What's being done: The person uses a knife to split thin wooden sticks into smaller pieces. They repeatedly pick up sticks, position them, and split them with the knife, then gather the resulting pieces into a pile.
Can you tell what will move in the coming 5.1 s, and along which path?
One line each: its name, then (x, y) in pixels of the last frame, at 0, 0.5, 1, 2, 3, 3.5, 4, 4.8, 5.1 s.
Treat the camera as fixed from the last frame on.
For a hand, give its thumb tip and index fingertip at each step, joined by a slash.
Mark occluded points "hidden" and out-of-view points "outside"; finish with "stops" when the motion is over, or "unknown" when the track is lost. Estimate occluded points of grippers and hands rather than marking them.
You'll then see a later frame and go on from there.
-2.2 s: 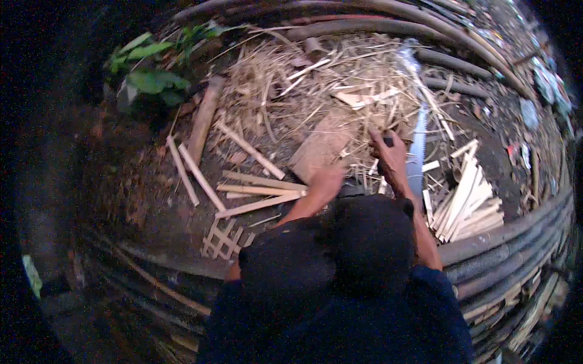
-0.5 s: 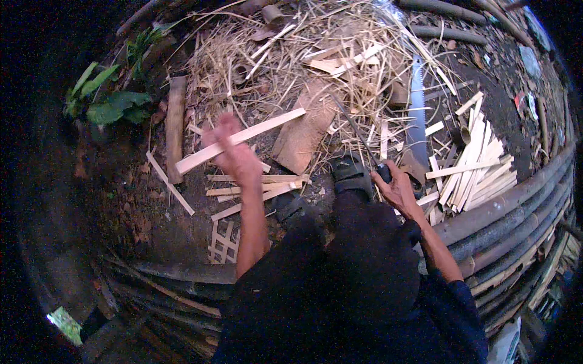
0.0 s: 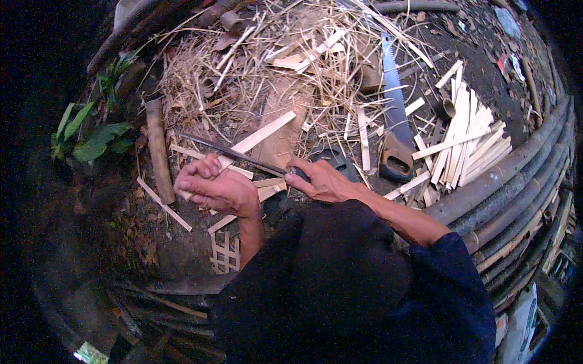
long knife with black handle: (241, 157) (259, 151) (257, 145) (328, 106) (390, 46) hidden hidden (295, 105) (339, 95)
flat bamboo strip: (242, 147) (237, 138) (241, 133) (233, 101) (263, 159) (398, 96) hidden hidden hidden
flat bamboo strip: (211, 161) (211, 161) (211, 161) (211, 161) (211, 161) (211, 161) (210, 162) (216, 113) (273, 75)
left hand: (175, 182)/(199, 171) (167, 187)/(183, 158) (162, 160)/(192, 147) (245, 113)/(246, 119) (256, 202)/(262, 202) (333, 146)/(322, 115) (226, 157)/(200, 160) (260, 123)/(248, 113) (284, 135)/(284, 120)
right hand: (294, 176)/(298, 169) (301, 175)/(303, 169) (297, 164)/(302, 160) (345, 145)/(354, 135) (364, 73)/(374, 65) (404, 94)/(404, 95) (459, 130)/(461, 133) (302, 141)/(312, 125) (332, 135)/(342, 128)

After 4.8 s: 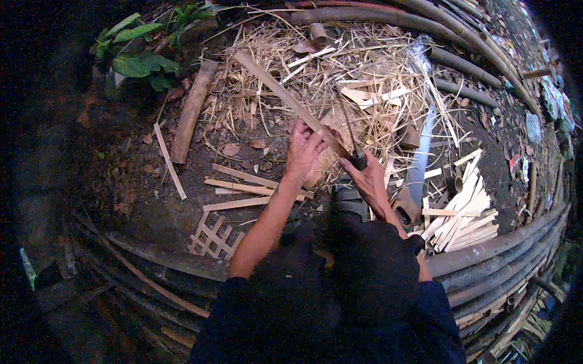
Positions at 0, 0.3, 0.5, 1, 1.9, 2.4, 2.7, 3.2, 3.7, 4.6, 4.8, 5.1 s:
long knife with black handle: (351, 132) (383, 140) hidden hidden (369, 165) (295, 136) (349, 149) (351, 152) (311, 133) (304, 111) (311, 113) (344, 111)
flat bamboo strip: (293, 104) (342, 99) (454, 169) hidden hidden hidden hidden hidden hidden hidden hidden hidden
flat bamboo strip: (169, 161) (169, 161) (169, 161) (173, 165) (270, 126) (320, 123) (322, 122) (320, 117) (320, 110) (276, 168) (273, 174) (276, 177)
left hand: (319, 132)/(310, 119) (334, 151)/(335, 139) (263, 153)/(258, 142) (195, 193)/(185, 193) (189, 113)/(172, 104) (240, 106)/(257, 108) (243, 106)/(263, 114) (239, 96)/(259, 103) (242, 84)/(258, 93) (269, 159)/(286, 148) (271, 175)/(283, 164) (278, 188)/(283, 178)
right hand: (345, 163)/(355, 154) (366, 169)/(372, 167) (420, 179)/(424, 178) (433, 194)/(438, 193) (372, 194)/(376, 192) (327, 174)/(326, 171) (351, 168)/(353, 170) (352, 173)/(356, 178) (333, 167)/(335, 168) (351, 147)/(356, 127) (355, 147)/(358, 134) (369, 146)/(374, 132)

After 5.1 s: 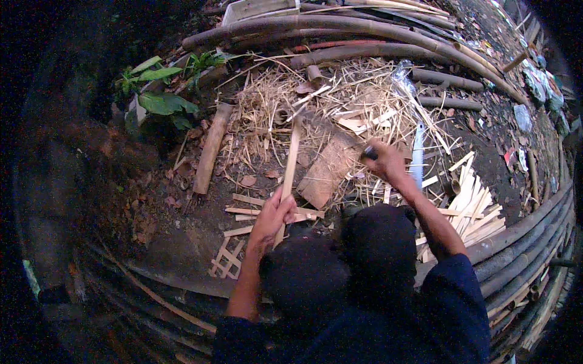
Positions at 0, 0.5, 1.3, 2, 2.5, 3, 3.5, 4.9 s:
long knife with black handle: (339, 135) (330, 132) (321, 145) (345, 177) (347, 171) (354, 178) (354, 187) (367, 172)
flat bamboo strip: (289, 177) (283, 178) (299, 187) (306, 179) (302, 176) (307, 171) hidden hidden
flat bamboo strip: (276, 207) (276, 207) (276, 207) (276, 207) (276, 207) (276, 207) (276, 207) (291, 154)
left hand: (291, 198)/(295, 192) (284, 197)/(285, 196) (300, 206)/(302, 210) (308, 179)/(313, 172) (308, 171)/(311, 175) (310, 166)/(310, 165) (338, 186)/(336, 172) (267, 149)/(266, 142)
right hand: (363, 160)/(366, 149) (365, 160)/(369, 145) (356, 166)/(358, 158) (355, 197)/(364, 194) (359, 189)/(361, 196) (366, 194)/(369, 195) (399, 209)/(399, 207) (375, 205)/(381, 198)

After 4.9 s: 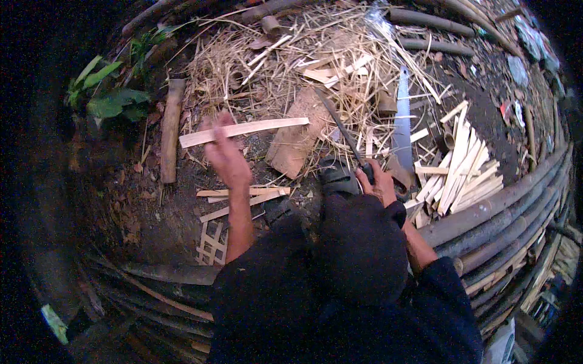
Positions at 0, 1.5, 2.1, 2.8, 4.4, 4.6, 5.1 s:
long knife with black handle: (344, 132) (325, 143) (296, 135) (323, 135) (348, 97) (324, 93) (355, 136)
flat bamboo strip: (244, 128) (275, 128) (275, 117) (260, 107) (245, 174) (261, 149) (355, 83)
left hand: (213, 129)/(214, 119) (210, 123)/(230, 124) (205, 116)/(226, 112) (255, 101)/(255, 101) (261, 196)/(255, 192) (260, 185)/(253, 183) (347, 117)/(348, 116)
right hand: (358, 171)/(365, 161) (339, 158)/(343, 160) (319, 160)/(321, 160) (337, 155)/(340, 156) (357, 118)/(355, 101) (354, 117)/(356, 104) (355, 153)/(358, 145)

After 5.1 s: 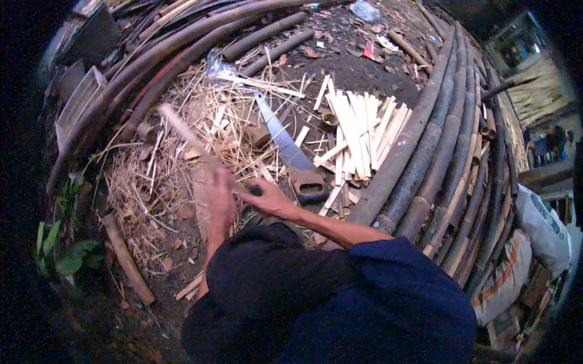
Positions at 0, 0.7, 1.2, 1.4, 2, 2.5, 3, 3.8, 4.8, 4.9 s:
long knife with black handle: (239, 181) (244, 185) (248, 187) (249, 188) (208, 208) (215, 206) (205, 187) (217, 106) hidden hidden
flat bamboo strip: (207, 277) (213, 272) (153, 254) (161, 220) (168, 214) (167, 210) (171, 214) (177, 235) hidden hidden
left hand: (220, 172)/(223, 171) (191, 285)/(178, 300) (126, 283)/(126, 272) (134, 240)/(137, 228) (133, 243)/(150, 238) (129, 233)/(145, 226) (169, 206)/(171, 207) (179, 247)/(175, 234) (188, 289)/(183, 304) (197, 300)/(189, 316)
right hand: (245, 194)/(247, 185) (341, 153)/(345, 149) (283, 190)/(285, 180) (266, 204)/(269, 194) (234, 215)/(241, 211) (240, 213)/(246, 210) (241, 200)/(241, 189) (239, 140)/(242, 132) (341, 152)/(345, 148) (337, 152)/(341, 147)

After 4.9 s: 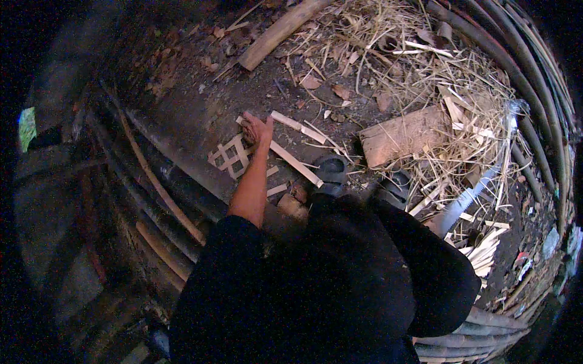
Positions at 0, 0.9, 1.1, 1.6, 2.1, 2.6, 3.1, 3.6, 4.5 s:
long knife with black handle: hidden (414, 152) (392, 127) (414, 156) (398, 143) (422, 157) (423, 154) (416, 149) (400, 137)
flat bamboo strip: (281, 152) (500, 153) (509, 175) (513, 176) (514, 171) (509, 161) (515, 170) (463, 124) (431, 149)
left hand: (269, 120)/(244, 114) (384, 61)/(395, 75) (395, 79)/(396, 102) (403, 76)/(404, 97) (412, 67)/(413, 90) (393, 50)/(399, 55) (414, 67)/(417, 83) (409, 73)/(404, 70) (382, 145)/(385, 149)
right hand: (452, 253)/(454, 254) (413, 192)/(415, 188) (401, 176)/(401, 173) (409, 183)/(409, 184) (413, 181)/(409, 182) (416, 186)/(407, 187) (418, 178)/(416, 180) (411, 175)/(411, 173) (429, 187)/(441, 175)

